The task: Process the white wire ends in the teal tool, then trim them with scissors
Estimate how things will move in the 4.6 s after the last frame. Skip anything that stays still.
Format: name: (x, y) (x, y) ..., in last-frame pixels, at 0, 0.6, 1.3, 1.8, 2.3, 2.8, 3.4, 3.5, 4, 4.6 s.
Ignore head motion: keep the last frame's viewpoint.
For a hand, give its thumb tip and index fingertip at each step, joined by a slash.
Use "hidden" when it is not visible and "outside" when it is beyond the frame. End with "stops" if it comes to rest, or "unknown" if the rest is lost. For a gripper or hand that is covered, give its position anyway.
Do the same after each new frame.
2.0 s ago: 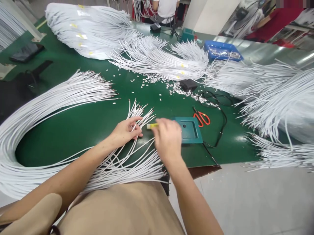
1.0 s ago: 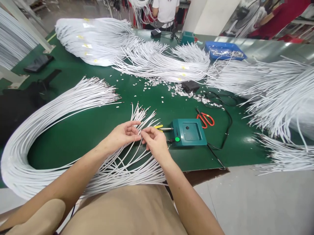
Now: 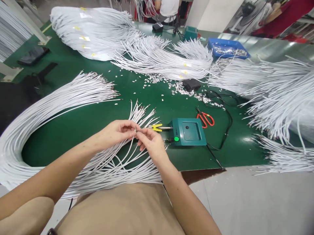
bundle of white wires: (113, 158) (114, 162) (117, 161) (117, 162) (115, 162) (104, 167) (101, 163) (101, 165) (101, 168) (101, 160)
white wire: (135, 133) (146, 131) (146, 133) (146, 134) (142, 134) (131, 138) (128, 144) (129, 144) (134, 151) hidden
left hand: (139, 133)/(140, 131) (148, 133)/(147, 127) (149, 131)/(147, 127) (150, 133)/(148, 129) (145, 132)/(143, 126) (134, 133)/(137, 126) (127, 136)/(125, 143) (127, 136)/(127, 141) (131, 139)/(129, 146) (130, 133)/(133, 117)
right hand: (137, 132)/(137, 133) (155, 129)/(153, 131) (164, 130)/(160, 133) (164, 130)/(160, 131) (163, 129)/(164, 120) (127, 162)/(122, 155) (124, 164)/(121, 159) (126, 163)/(121, 158) (126, 167)/(124, 168) (126, 170)/(125, 171)

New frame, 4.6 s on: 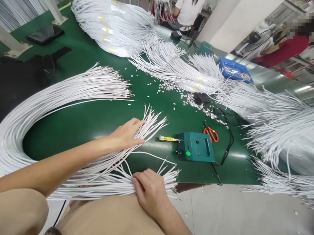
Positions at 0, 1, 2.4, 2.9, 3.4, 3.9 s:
bundle of white wires: (110, 163) (124, 173) (128, 179) (128, 179) (128, 179) (120, 168)
white wire: hidden (153, 144) (156, 149) (154, 150) (155, 146) (151, 150)
left hand: (144, 139)/(147, 122) (157, 139)/(156, 121) (160, 144)/(159, 136) (158, 144)/(158, 137) (159, 145)/(156, 135) (149, 135)/(145, 123)
right hand: (136, 178)/(134, 178) (162, 150)/(157, 148) (176, 141)/(174, 143) (184, 137)/(188, 127) (145, 164)/(143, 165) (144, 169)/(141, 165)

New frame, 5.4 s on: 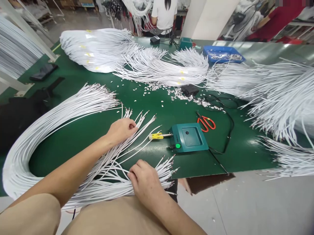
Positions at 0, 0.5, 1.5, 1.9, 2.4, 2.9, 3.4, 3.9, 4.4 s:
bundle of white wires: (108, 166) (108, 176) (108, 176) (108, 176) (108, 176) (108, 176) (108, 176) (106, 169) (103, 166)
white wire: (136, 125) (142, 135) (143, 147) (145, 148) (146, 148) (145, 149) (141, 149) hidden hidden
left hand: (139, 128)/(136, 129) (144, 141)/(141, 136) (145, 142)/(148, 131) (148, 141)/(150, 133) (149, 140)/(149, 133) (149, 142)/(148, 134) (144, 142)/(143, 130) (125, 137)/(127, 130) (126, 130)/(126, 124)
right hand: (132, 171)/(131, 176) (148, 128)/(147, 125) (147, 136)/(146, 140) (162, 135)/(161, 136) (163, 135)/(162, 138) (172, 129)/(174, 118) (127, 167)/(129, 170) (124, 174)/(125, 168) (126, 175)/(127, 180)

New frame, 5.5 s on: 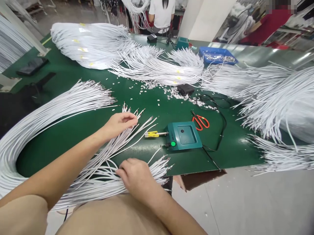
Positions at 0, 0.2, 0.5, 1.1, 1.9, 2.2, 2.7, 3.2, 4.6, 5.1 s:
bundle of white wires: (101, 162) (107, 176) (107, 176) (107, 176) (107, 176) (107, 176) (107, 176) (101, 175) (103, 161) (107, 163)
white wire: (137, 119) (134, 136) (135, 140) (136, 146) (141, 144) (142, 145) (140, 146) (134, 152) hidden hidden
left hand: (138, 121)/(137, 123) (137, 132)/(136, 134) (139, 140)/(140, 130) (139, 148)/(141, 141) (146, 137)/(143, 132) (146, 138)/(145, 133) (144, 137)/(142, 131) (132, 148)/(135, 144) (133, 112)/(130, 111) (140, 122)/(133, 121)
right hand: (120, 167)/(123, 172) (139, 140)/(137, 143) (138, 136)/(138, 137) (143, 144)/(141, 146) (158, 133)/(157, 135) (157, 133)/(157, 135) (162, 130)/(163, 121) (119, 164)/(119, 152) (144, 122)/(140, 123) (148, 113)/(143, 114)

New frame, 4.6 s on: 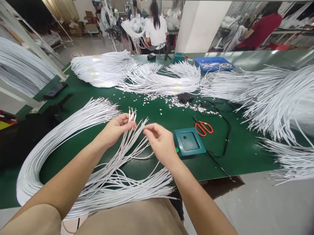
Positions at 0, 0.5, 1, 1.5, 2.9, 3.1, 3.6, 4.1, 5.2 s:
bundle of white wires: (113, 166) (116, 169) (115, 170) (113, 171) (118, 172) (117, 173) (118, 174) (117, 170) (119, 170)
white wire: hidden (145, 126) (142, 138) (140, 151) (146, 150) (146, 150) (146, 150) (141, 145) hidden
left hand: (137, 122)/(134, 122) (143, 131)/(137, 131) (146, 136)/(149, 133) (143, 141)/(144, 136) (149, 143)/(148, 139) (149, 143)/(148, 140) (149, 145)/(149, 141) (143, 140)/(141, 136) (147, 136)/(142, 135)
right hand: (146, 130)/(143, 132) (149, 123)/(145, 124) (147, 134)/(145, 140) (150, 162)/(148, 165) (158, 141)/(159, 142) (161, 140)/(160, 143) (167, 135)/(168, 127) (137, 159)/(136, 160) (152, 129)/(150, 133)

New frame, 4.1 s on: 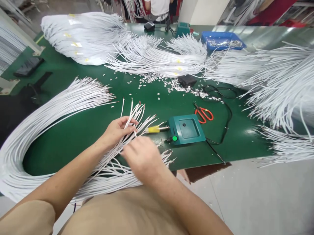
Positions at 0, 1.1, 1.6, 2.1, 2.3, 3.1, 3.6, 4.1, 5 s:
bundle of white wires: (109, 160) (108, 162) (107, 159) (109, 165) (111, 165) (112, 166) (109, 163) (110, 162) (110, 166)
white wire: hidden (141, 118) (132, 134) (140, 141) (142, 140) (141, 142) (131, 137) (122, 155) hidden
left hand: (138, 128)/(136, 123) (142, 123)/(137, 122) (139, 127)/(142, 117) (147, 134)/(144, 127) (147, 134)/(145, 127) (144, 135)/(144, 129) (142, 134)/(140, 126) (140, 124)/(144, 124) (147, 127)/(144, 124)
right hand: (131, 149)/(131, 149) (148, 115)/(146, 120) (143, 146)/(141, 148) (159, 130)/(156, 130) (160, 128)/(157, 130) (162, 125)/(163, 120) (136, 144)/(135, 144) (124, 169)/(122, 166) (151, 120)/(150, 125)

